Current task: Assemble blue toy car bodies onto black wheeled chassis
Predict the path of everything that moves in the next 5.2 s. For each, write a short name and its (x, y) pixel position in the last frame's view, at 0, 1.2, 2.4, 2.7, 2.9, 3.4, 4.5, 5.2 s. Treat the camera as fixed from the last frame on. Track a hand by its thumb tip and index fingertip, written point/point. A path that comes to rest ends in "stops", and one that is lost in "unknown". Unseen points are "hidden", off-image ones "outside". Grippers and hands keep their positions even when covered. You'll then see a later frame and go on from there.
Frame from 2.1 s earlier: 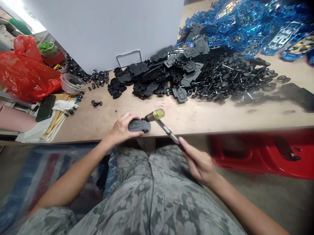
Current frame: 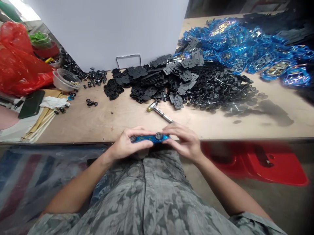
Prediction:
blue toy car with black underside: (149, 138) (147, 131) (147, 133) (149, 131) (149, 129) (144, 123) (149, 127) (151, 124)
left hand: (153, 145)/(157, 136) (151, 135)/(150, 125) (145, 138)/(151, 129) (147, 136)/(154, 128) (148, 137)/(150, 125) (148, 133)/(139, 112) (150, 133)/(151, 125) (151, 129)/(149, 121)
right hand: (163, 140)/(160, 135) (154, 133)/(155, 131) (156, 137)/(148, 130) (157, 135)/(149, 128) (157, 132)/(151, 124) (146, 133)/(146, 125) (156, 129)/(152, 125) (157, 127)/(157, 124)

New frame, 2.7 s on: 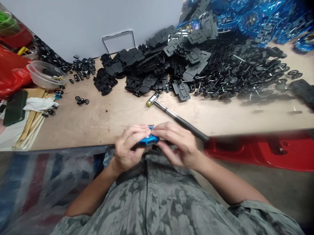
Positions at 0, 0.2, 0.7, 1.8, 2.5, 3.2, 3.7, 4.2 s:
blue toy car with black underside: (149, 138) (149, 135) (141, 126) (149, 133) (151, 128) (132, 127) (145, 126) (137, 132)
left hand: (147, 141)/(154, 133) (149, 142)/(149, 130) (147, 139)/(135, 112) (150, 137)/(150, 129) (151, 135)/(148, 124) (125, 111)/(134, 116) (134, 127)/(143, 116) (141, 137)/(139, 127)
right hand: (159, 142)/(148, 135) (159, 137)/(150, 129) (145, 139)/(145, 130) (157, 136)/(152, 132) (158, 132)/(158, 128) (144, 145)/(140, 134) (146, 132)/(147, 124) (143, 138)/(142, 132)

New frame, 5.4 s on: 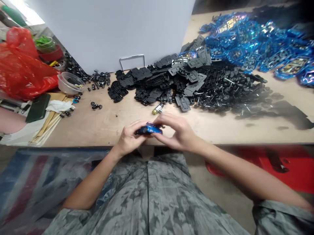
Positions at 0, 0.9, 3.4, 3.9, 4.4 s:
blue toy car with black underside: (149, 130) (134, 132) hidden hidden hidden
small clear plastic bowl: (71, 83) (71, 83) (59, 89) (44, 93) (38, 92)
left hand: (149, 135)/(149, 123) (82, 153)/(94, 133) unknown
right hand: (154, 134)/(153, 129) (142, 143)/(132, 139) (60, 92)/(55, 83) (54, 99)/(52, 99) (52, 100)/(37, 97)

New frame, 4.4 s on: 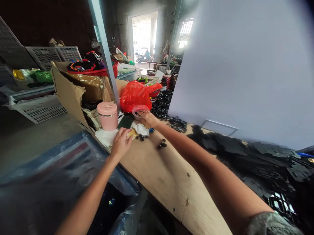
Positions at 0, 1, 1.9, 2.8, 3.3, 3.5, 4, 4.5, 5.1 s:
black plastic car chassis: hidden hidden hidden (192, 149) (189, 174) (178, 175) (176, 176) (182, 181) (181, 184)
black plastic chassis plate: hidden hidden hidden (195, 146) (196, 166) (205, 156) (206, 157) stops
black wheel and axle unit: (162, 144) (162, 144) (162, 144) (162, 144) (162, 144) (162, 144) (183, 148) (211, 197) (223, 205)
small black gearbox part: (141, 138) (141, 138) (152, 151) (124, 140) (118, 134) stops
left hand: (132, 135)/(133, 131) (141, 144)/(143, 143) (150, 152)/(151, 152) (138, 141)/(137, 136) (195, 177)/(185, 162) (180, 179)/(169, 161) (177, 173)/(175, 158) (187, 185)/(176, 169) (185, 183)/(178, 170)
right hand: (140, 119)/(134, 113) (187, 144)/(183, 145) (194, 185)/(186, 177) (196, 166)/(191, 159) (204, 192)/(196, 180) (206, 172)/(201, 171) (188, 156)/(186, 158) (229, 218)/(220, 207) (249, 227)/(238, 218)

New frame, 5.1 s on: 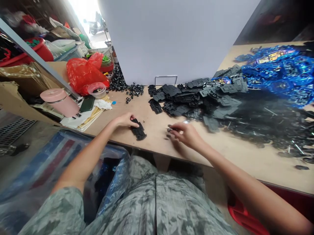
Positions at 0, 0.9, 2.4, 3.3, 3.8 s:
black plastic car chassis: (138, 129) (153, 139) (161, 138) (162, 133) (191, 137)
black wheel and axle unit: (170, 131) (155, 135) hidden hidden hidden
left hand: (139, 127)/(135, 122) (151, 134)/(155, 135) (155, 138)/(158, 137) (163, 136)/(165, 132) (194, 136)/(197, 132)
right hand: (171, 131)/(168, 130) (160, 136)/(155, 133) (156, 138)/(160, 134) (220, 124)/(215, 125) (253, 130)/(241, 129)

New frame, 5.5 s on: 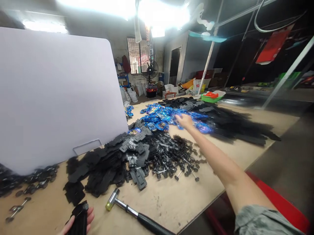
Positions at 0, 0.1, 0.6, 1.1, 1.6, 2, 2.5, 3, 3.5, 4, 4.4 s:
shiny blue car body shell: (176, 118) (170, 128) outside outside outside outside outside outside outside outside outside
right hand: (171, 118)/(173, 120) (171, 123)/(175, 130) outside outside outside outside outside outside outside outside outside

